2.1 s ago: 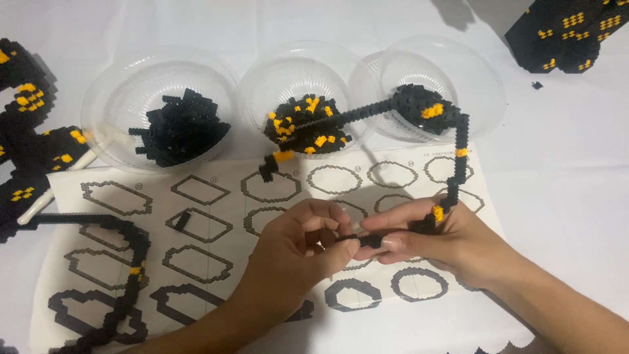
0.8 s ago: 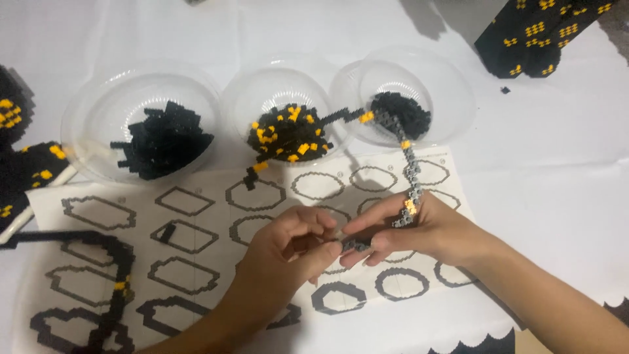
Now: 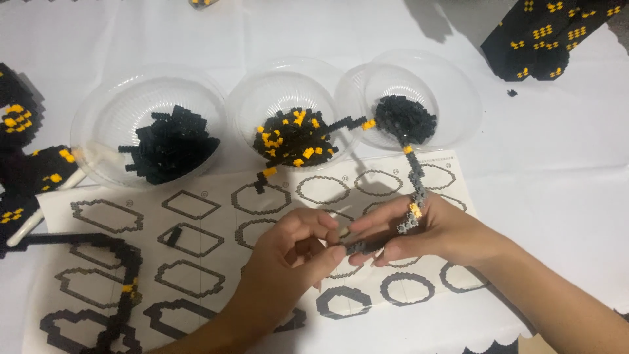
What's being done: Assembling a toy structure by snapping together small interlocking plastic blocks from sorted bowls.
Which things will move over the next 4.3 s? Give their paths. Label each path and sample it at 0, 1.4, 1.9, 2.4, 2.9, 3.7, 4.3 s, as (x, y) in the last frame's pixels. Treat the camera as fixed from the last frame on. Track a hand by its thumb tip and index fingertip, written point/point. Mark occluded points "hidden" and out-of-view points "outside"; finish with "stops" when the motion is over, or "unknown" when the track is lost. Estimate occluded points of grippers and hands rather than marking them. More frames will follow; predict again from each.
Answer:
curved black and yellow block strip: (409, 149) (406, 123) (407, 125) (421, 145) (457, 190) (433, 155) (426, 153)
left hand: (339, 254)/(337, 233) (327, 240)/(320, 212) (330, 239)/(320, 212) (315, 227)/(316, 215) (325, 239)/(308, 218) (331, 244)/(322, 216) (333, 244)/(322, 217)
right hand: (380, 257)/(352, 231) (414, 181)/(399, 175) (413, 182)/(402, 179) (408, 211)/(395, 194) (427, 253)/(423, 234) (419, 214)/(403, 199) (415, 212)/(403, 199)

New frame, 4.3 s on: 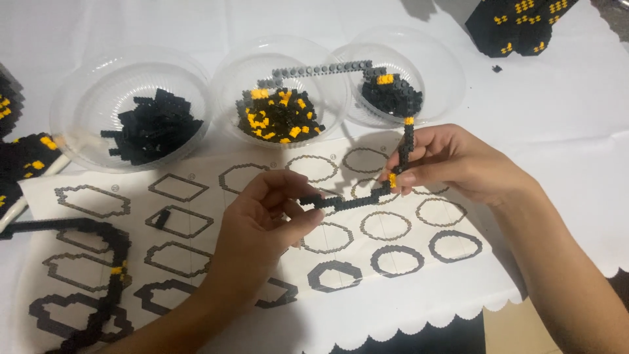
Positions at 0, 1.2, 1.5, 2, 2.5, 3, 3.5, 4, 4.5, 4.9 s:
curved black and yellow block strip: (409, 121) (446, 128) (441, 121) (496, 60) (475, 68) (469, 70) (462, 74) (478, 63) (518, 53) (527, 68)
left hand: (321, 215)/(309, 189) (321, 209)/(316, 197) (329, 216)/(321, 207) (315, 203)/(315, 186) (313, 202)/(314, 191) (315, 203)/(315, 194) (318, 205)/(318, 197) (354, 262)/(352, 261) (330, 306)/(352, 292) (355, 321)/(368, 271)
right hand: (401, 182)/(389, 170) (384, 228)/(351, 184) (359, 216)/(338, 188) (427, 141)/(400, 129) (417, 145)/(389, 136) (413, 148)/(387, 137) (411, 148)/(383, 138) (411, 144)/(387, 131) (440, 107)/(419, 93) (460, 87)/(440, 77)

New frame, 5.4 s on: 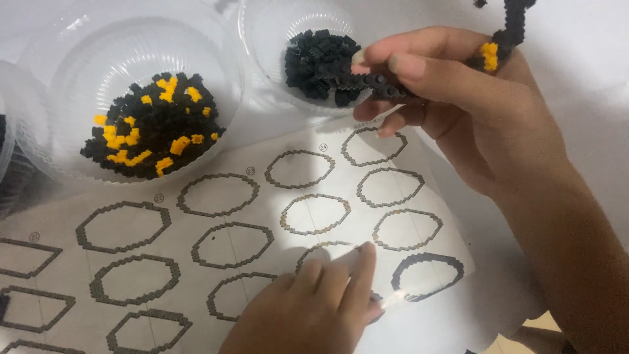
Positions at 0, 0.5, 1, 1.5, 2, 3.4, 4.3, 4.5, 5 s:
curved black and yellow block strip: (515, 14) (510, 24) (509, 23) (508, 18) (507, 16) (509, 1) outside outside outside
left hand: (379, 294)/(365, 248) (385, 286)/(375, 251) (380, 281)/(371, 249) (382, 281)/(371, 248) (366, 276)/(374, 248) (347, 285)/(375, 247) (370, 286)/(367, 255) (346, 293)/(347, 261) (340, 300)/(355, 264)
right hand: (404, 67)/(374, 64) (402, 54)/(374, 55) (402, 55)/(374, 51) (398, 56)/(370, 60) (399, 51)/(370, 51) (401, 49)/(370, 51) (407, 39)/(376, 37) (410, 40)/(379, 38) (402, 50)/(375, 37)

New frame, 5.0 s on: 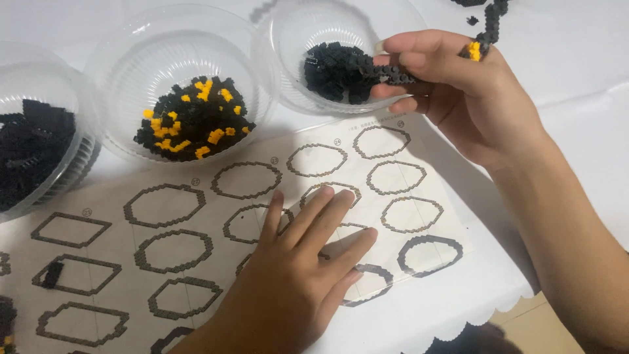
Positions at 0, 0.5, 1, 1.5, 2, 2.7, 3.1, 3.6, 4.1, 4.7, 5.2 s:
curved black and yellow block strip: (493, 12) outside outside outside outside outside stops
clear bowl of black and yellow blocks: (187, 89) (187, 89) (187, 89) (181, 92) (181, 99) (195, 99) (197, 102) (197, 101) (187, 106) (175, 99) (186, 104)
left hand: (352, 273)/(367, 239) (356, 275)/(369, 234) (356, 277)/(366, 235) (246, 161)/(212, 118) (226, 210)/(212, 103) (173, 151)/(181, 126) (158, 170)/(192, 123) (181, 160)/(197, 133) (193, 174)/(228, 147) (188, 156)/(201, 117) (158, 168)/(183, 133)
right hand: (408, 58)/(385, 47) (415, 70)/(392, 45) (419, 66)/(399, 49) (410, 71)/(391, 55) (410, 71)/(392, 55) (406, 73)/(387, 54) (406, 73)/(389, 55) (404, 72)/(384, 55) stops

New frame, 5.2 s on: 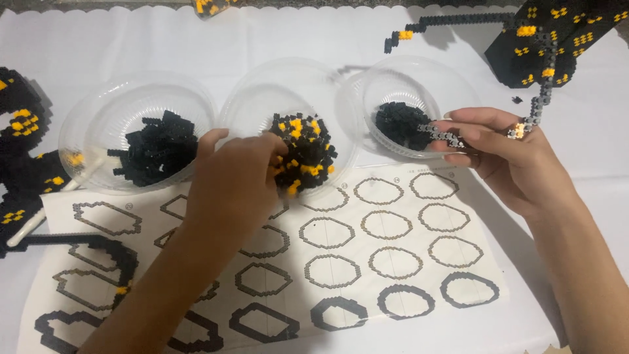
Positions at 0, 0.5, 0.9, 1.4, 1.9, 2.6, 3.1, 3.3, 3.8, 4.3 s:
curved black and yellow block strip: (547, 73) (548, 72) (555, 71) (548, 72) (548, 72) (510, 98) (501, 103) (486, 112) stops
clear bowl of black and yellow blocks: (288, 131) (288, 135) (288, 133) (288, 134) (295, 129) (286, 108) stops
tiny yellow block: hidden hidden hidden hidden (297, 159) (372, 198) (349, 173) (356, 177) (367, 186) (367, 186)
left hand: (260, 174)/(283, 152) (269, 173)/(279, 161) (265, 185)/(277, 162) (275, 179)/(286, 161) (290, 157)/(302, 147) (374, 205)/(379, 195) (354, 182)/(353, 163) (360, 188)/(360, 172) (367, 196)/(369, 183) (365, 193)/(367, 179)
right hand: (467, 131)/(453, 118) (467, 133)/(452, 118) (468, 135)/(452, 117) (466, 135)/(452, 118) (465, 136)/(451, 119) (437, 180)/(414, 160) (432, 186)/(407, 167) (423, 196)/(399, 177) (419, 198)/(396, 182) (424, 193)/(399, 175)

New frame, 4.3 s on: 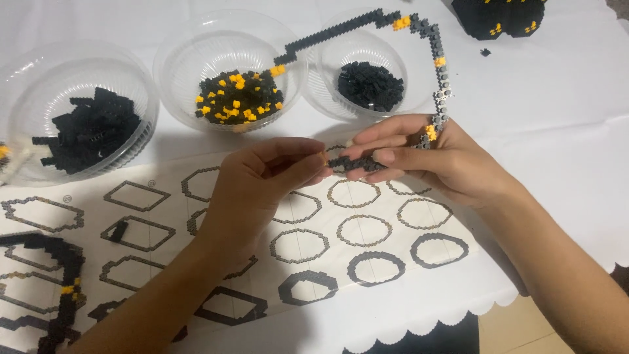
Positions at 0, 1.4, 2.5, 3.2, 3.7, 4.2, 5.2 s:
curved black and yellow block strip: (439, 62) (434, 65) (436, 66) (436, 64) (436, 67) (446, 74) (344, 159)
left hand: (321, 162)/(324, 147) (319, 161)/(324, 149) (315, 156)/(320, 145) (315, 159)/(320, 147) (318, 161)/(321, 143) (316, 166)/(320, 154) (181, 69)/(196, 72)
right hand: (384, 157)/(357, 140) (378, 169)/(353, 141) (378, 171)/(354, 144) (379, 167)/(354, 141) (380, 169)/(353, 142) (379, 180)/(352, 152) (356, 254)/(379, 261)

